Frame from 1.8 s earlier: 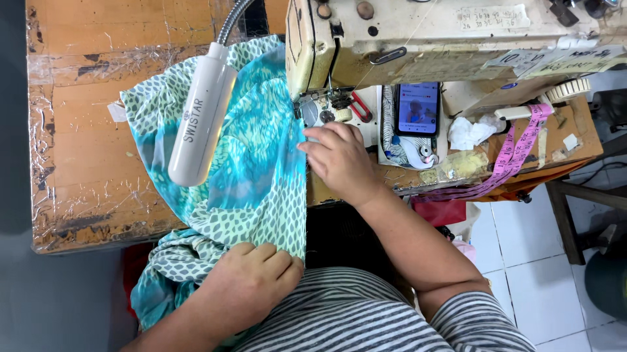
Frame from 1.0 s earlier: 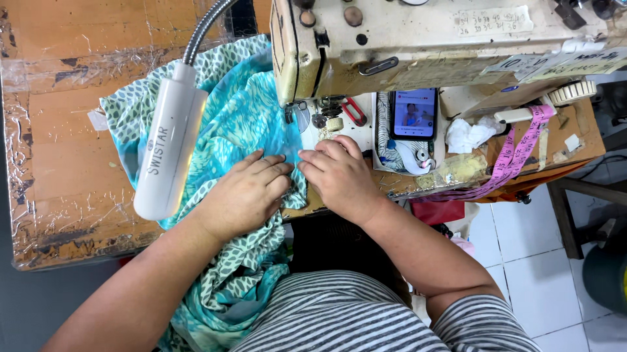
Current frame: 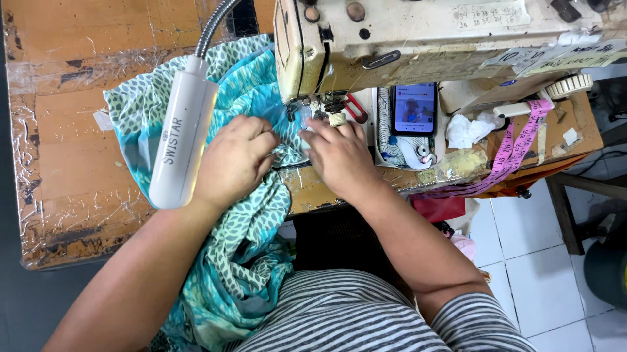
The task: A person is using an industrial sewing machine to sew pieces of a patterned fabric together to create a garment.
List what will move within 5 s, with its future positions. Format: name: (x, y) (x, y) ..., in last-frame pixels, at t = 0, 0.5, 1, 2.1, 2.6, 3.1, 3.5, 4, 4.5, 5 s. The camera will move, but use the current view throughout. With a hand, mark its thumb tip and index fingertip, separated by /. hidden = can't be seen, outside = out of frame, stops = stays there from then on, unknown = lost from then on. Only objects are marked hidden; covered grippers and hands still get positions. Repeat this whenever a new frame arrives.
turquoise patterned fabric: (223, 176) (191, 173) (211, 171) (208, 163) stops
left hand: (276, 155)/(273, 145) (278, 175)/(280, 170) (303, 208)/(304, 203) (300, 169)/(304, 160) (314, 174)/(296, 149) (326, 174)/(296, 142) (325, 165)/(295, 134) (322, 155)/(296, 123) (321, 148)/(294, 118) (319, 148)/(295, 117)
right hand: (306, 152)/(305, 142) (212, 253)/(215, 246) (322, 148)/(299, 141) (313, 140)/(297, 132) (312, 141)/(296, 136) (312, 140)/(299, 136) (323, 133)/(302, 122) (482, 123)/(466, 110) (488, 130)/(482, 109) (478, 138)/(508, 102)

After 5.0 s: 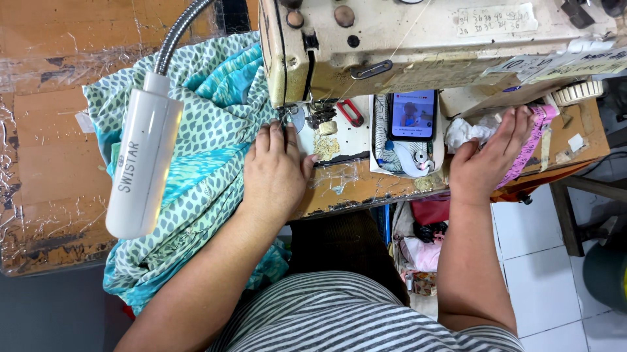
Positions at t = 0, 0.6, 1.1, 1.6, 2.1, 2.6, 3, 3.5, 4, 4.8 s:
turquoise patterned fabric: (194, 168) (193, 169) (194, 169) (201, 191) (203, 205) (167, 237) (190, 174) (167, 171) (157, 173) (185, 169)
cream sewing machine reverse lever: (509, 114) (509, 115) (504, 122) (522, 123) stops
left hand: (314, 156)/(288, 123) (315, 154)/(288, 123) (315, 156)/(288, 125) (183, 240)/(162, 209) (208, 302)/(193, 280) (37, 233)/(47, 214) (126, 143)/(15, 90) (125, 195)/(85, 136) (214, 189)/(213, 189) (168, 138)/(132, 120)
right hand: (480, 147)/(513, 112) (479, 146)/(510, 112) (485, 148)/(486, 121) (452, 157)/(475, 132) (210, 237)/(215, 257) (330, 234)/(321, 223) (324, 264)/(318, 252) (289, 332)/(307, 316) (258, 218)/(262, 199) (326, 283)/(318, 279)

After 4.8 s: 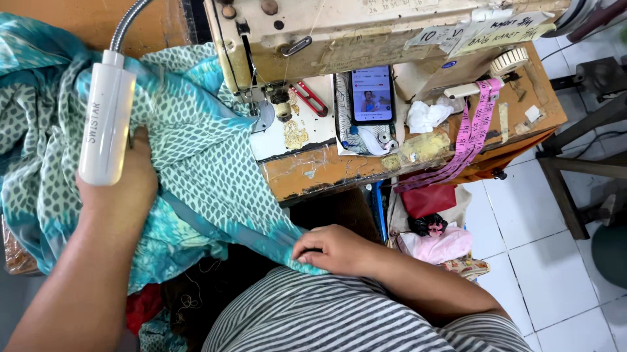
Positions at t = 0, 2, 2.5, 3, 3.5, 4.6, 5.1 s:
turquoise patterned fabric: (157, 156) (126, 154) (123, 158) (131, 154) (129, 155) (125, 159) (122, 161)
left hand: (143, 133)/(112, 123) (280, 201)/(267, 165) (271, 186)/(261, 156) (239, 150)/(237, 153) (233, 144)/(236, 147) stops
right hand: (301, 258)/(293, 256) (506, 56)/(507, 29) (276, 153)/(266, 145) (271, 138)/(267, 138) (301, 106)/(300, 107) (286, 134)/(292, 133) (260, 142)/(263, 142)

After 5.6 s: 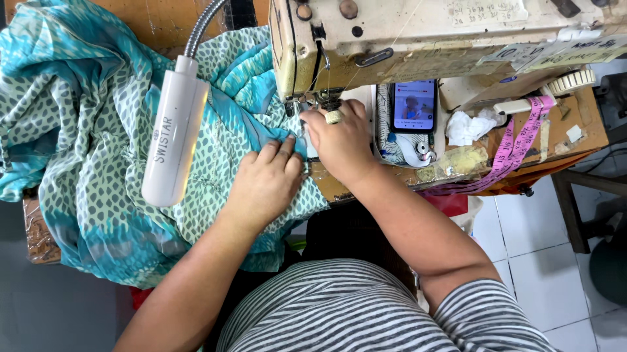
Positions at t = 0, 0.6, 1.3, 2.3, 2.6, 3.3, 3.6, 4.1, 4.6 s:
left hand: (301, 169)/(297, 156) (316, 180)/(295, 136) (321, 165)/(291, 120) (315, 168)/(293, 122) (314, 166)/(292, 121) (317, 166)/(291, 122) stops
right hand: (310, 121)/(305, 116) (323, 103)/(307, 92) (326, 98)/(316, 92) (309, 129)/(297, 113) (310, 128)/(298, 112) (394, 125)/(371, 115) (443, 134)/(427, 122) (508, 129)/(505, 99) (501, 130)/(503, 98)

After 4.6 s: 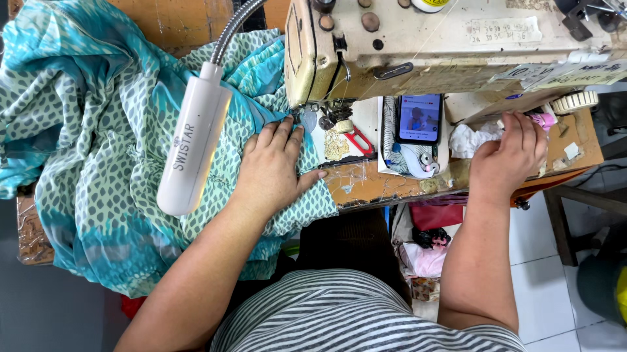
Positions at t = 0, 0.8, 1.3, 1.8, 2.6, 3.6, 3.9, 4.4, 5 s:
left hand: (325, 172)/(300, 127) (326, 172)/(300, 126) (302, 163)/(293, 155) (299, 172)/(292, 167) (298, 182)/(292, 173) (322, 220)/(303, 179) (266, 176)/(265, 166) (265, 170)/(270, 157) (298, 191)/(298, 184)
right hand: (503, 146)/(506, 116) (499, 147)/(508, 115) (495, 147)/(497, 120) (332, 165)/(314, 155) (321, 198)/(322, 184) (307, 198)/(307, 202) (310, 143)/(292, 136) (294, 154)/(291, 150) (310, 166)/(307, 166)

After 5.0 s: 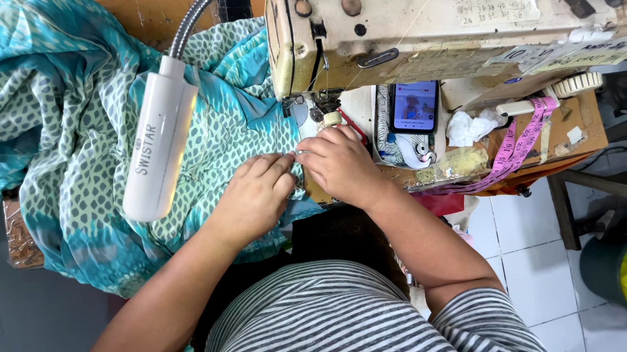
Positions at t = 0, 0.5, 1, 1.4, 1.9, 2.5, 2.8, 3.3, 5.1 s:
turquoise patterned fabric: (149, 149) (149, 144) (148, 145) (146, 146) (146, 142) (146, 142) (146, 140) (146, 141) (162, 141)
cream sewing machine reverse lever: (515, 109) (515, 109) (515, 109) (515, 109) (515, 109) (513, 107) (505, 112) (505, 112) (533, 101)
left hand: (291, 185)/(291, 178) (289, 177)/(288, 168) (287, 161)/(290, 151) (288, 153)/(291, 144) (289, 146)/(290, 140) (281, 153)/(287, 139) (288, 144)/(289, 139) (287, 146)/(287, 141) (302, 170)/(302, 162)
right hand: (303, 159)/(301, 160) (308, 154)/(298, 148) (308, 142)/(294, 128) (311, 138)/(295, 122) (436, 126)/(420, 110) (492, 128)/(491, 102) (486, 131)/(480, 107) (486, 129)/(478, 107) (588, 118)/(594, 76)

